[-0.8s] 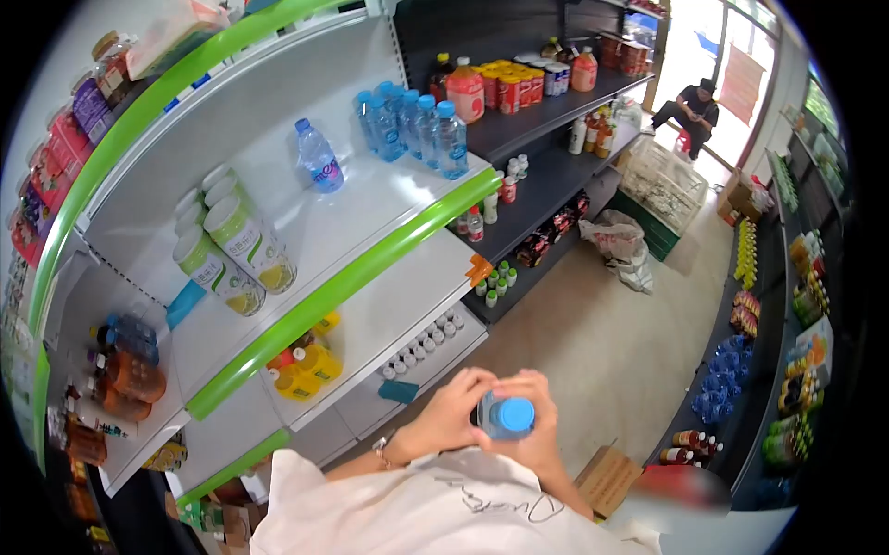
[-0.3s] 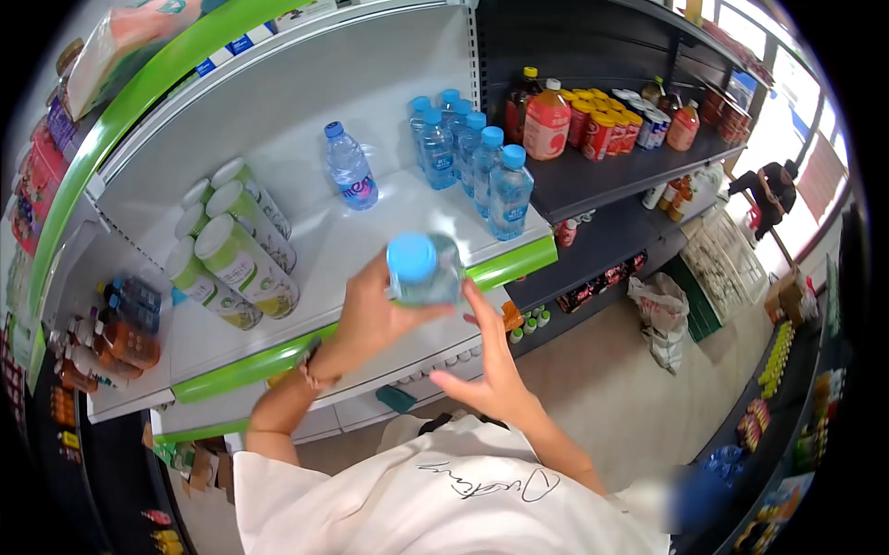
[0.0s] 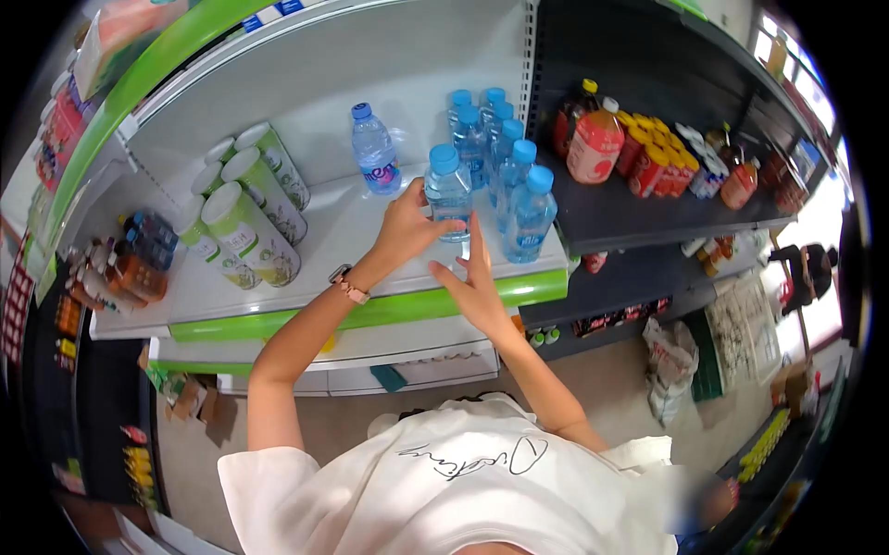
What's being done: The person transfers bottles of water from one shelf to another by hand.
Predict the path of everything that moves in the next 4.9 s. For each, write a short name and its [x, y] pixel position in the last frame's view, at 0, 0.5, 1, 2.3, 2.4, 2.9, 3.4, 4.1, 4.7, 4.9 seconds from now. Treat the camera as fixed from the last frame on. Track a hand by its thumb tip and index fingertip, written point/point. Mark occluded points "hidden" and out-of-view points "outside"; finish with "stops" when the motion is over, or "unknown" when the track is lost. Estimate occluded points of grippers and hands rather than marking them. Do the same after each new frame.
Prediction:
blue-capped water bottle: [449, 196] [495, 156] [490, 166] hidden hidden hidden hidden hidden hidden hidden
left hand: [462, 224]/[442, 185] [500, 185]/[472, 154] [455, 225]/[434, 201] outside outside/[226, 553] [140, 524]/[140, 520] [125, 510]/[123, 507] [106, 524]/[104, 524] [105, 522]/[96, 518] [100, 518]/[94, 514]
right hand: [432, 267]/[476, 214] [466, 234]/[493, 193] [474, 262]/[476, 220] [212, 545]/[204, 547] [199, 540]/[191, 543] [125, 502]/[122, 505] [119, 505]/[116, 505] [100, 524]/[96, 520] [97, 524]/[95, 518] [92, 520]/[91, 514]

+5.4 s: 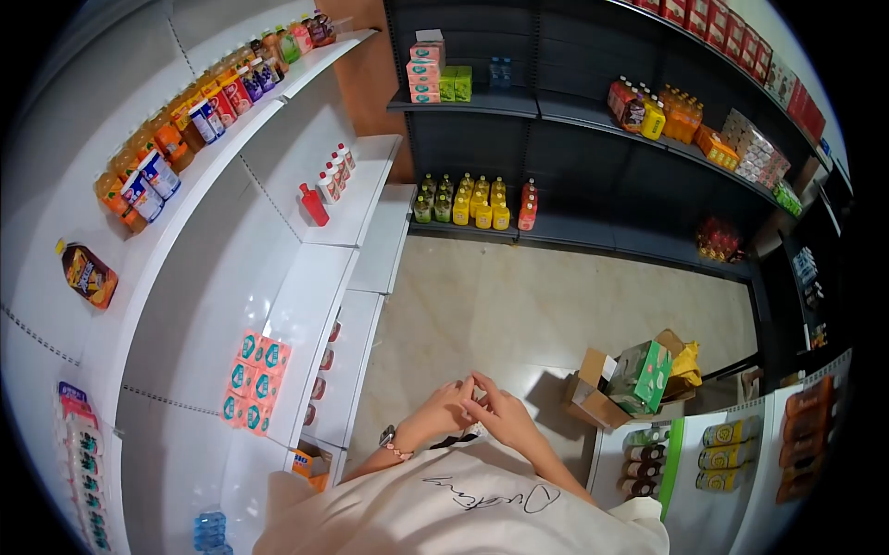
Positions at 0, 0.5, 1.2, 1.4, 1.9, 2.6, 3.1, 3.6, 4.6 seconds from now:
blue-capped water bottle: [496, 74] [496, 74] [496, 74] [496, 74] [496, 74] [496, 74] [478, 73] [471, 73] [482, 145]
left hand: [475, 411]/[472, 384] [480, 317]/[473, 294] [448, 177]/[446, 167] [451, 168]/[449, 161] [471, 109]/[476, 103] [491, 77]/[497, 73] [487, 54]/[484, 44] [482, 52]/[482, 49] [481, 77]/[490, 79]
right hand: [466, 401]/[476, 373] [467, 291]/[473, 275] [438, 157]/[447, 149] [444, 141]/[451, 135] [476, 93]/[479, 93] [491, 65]/[496, 66] [483, 54]/[488, 54] [479, 52]/[484, 51] [471, 90]/[488, 101]

